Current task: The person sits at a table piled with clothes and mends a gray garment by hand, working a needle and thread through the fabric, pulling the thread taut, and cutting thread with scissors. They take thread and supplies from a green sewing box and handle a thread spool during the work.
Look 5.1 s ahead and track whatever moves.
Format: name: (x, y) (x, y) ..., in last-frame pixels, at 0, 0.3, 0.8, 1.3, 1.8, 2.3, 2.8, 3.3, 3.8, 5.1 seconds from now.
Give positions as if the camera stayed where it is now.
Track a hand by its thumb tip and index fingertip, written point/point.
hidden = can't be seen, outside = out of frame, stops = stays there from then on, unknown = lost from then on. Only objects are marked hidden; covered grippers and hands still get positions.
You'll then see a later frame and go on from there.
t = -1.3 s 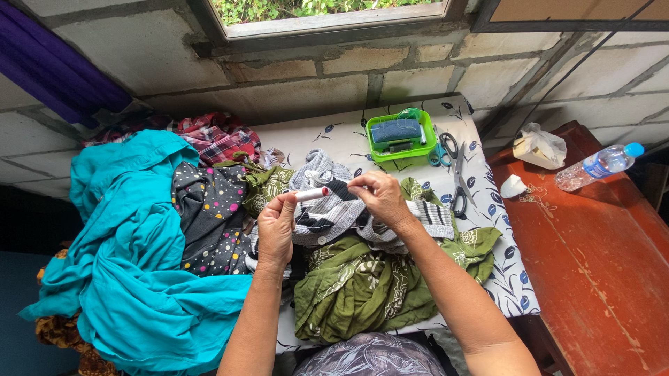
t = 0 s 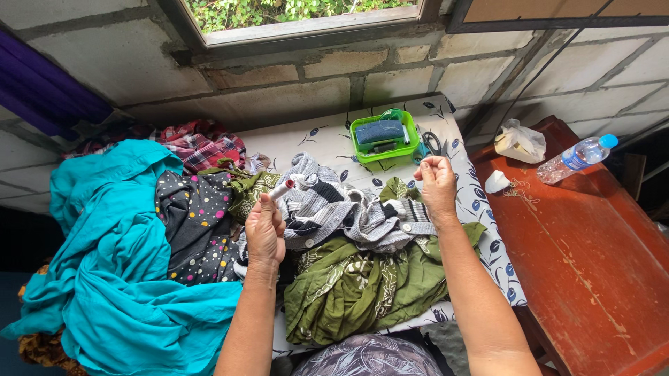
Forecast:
white thread spool with red tip: (280, 190) (284, 193) (295, 189) (292, 192) (298, 190) (309, 199) (307, 208) (308, 209) (294, 216) (294, 216)
left hand: (262, 195)/(273, 203) (268, 197)/(280, 205) (276, 193)/(288, 206) (275, 196)/(286, 208) (278, 196)/(290, 201) (294, 199)/(300, 206) (297, 207)/(294, 211) (309, 211)/(302, 200) (360, 209)/(351, 192) (361, 199)/(355, 192)
right hand: (421, 159)/(422, 158) (438, 159)/(437, 161) (429, 165)/(435, 159) (333, 201)/(334, 189) (353, 197)/(352, 196) (382, 190)/(381, 192) (361, 202)/(361, 191) (385, 183)/(384, 184) (387, 186)/(386, 186) (379, 188)/(378, 188)

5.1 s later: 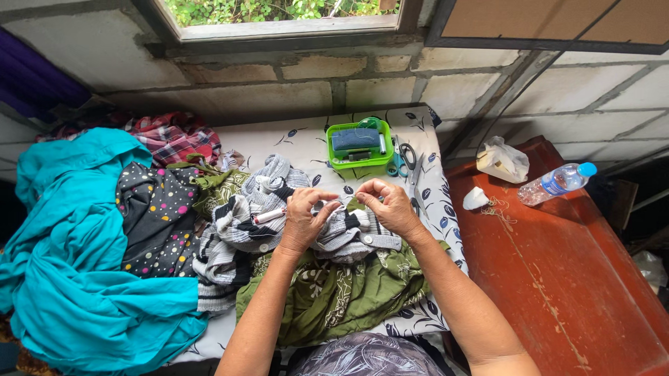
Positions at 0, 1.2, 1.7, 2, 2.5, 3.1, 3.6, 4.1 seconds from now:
left hand: (338, 205)/(334, 197) (286, 200)/(291, 206) (313, 209)/(311, 197) (311, 203)/(308, 200) (301, 199)/(305, 197) (297, 195)/(300, 195) (310, 212)/(307, 201) (299, 200)/(297, 200)
right hand: (359, 196)/(358, 195) (383, 184)/(381, 185) (391, 169)/(390, 170) (398, 170)/(398, 172) (350, 194)/(353, 183) (342, 191)/(343, 191) (375, 184)/(373, 185) (399, 189)/(399, 189)

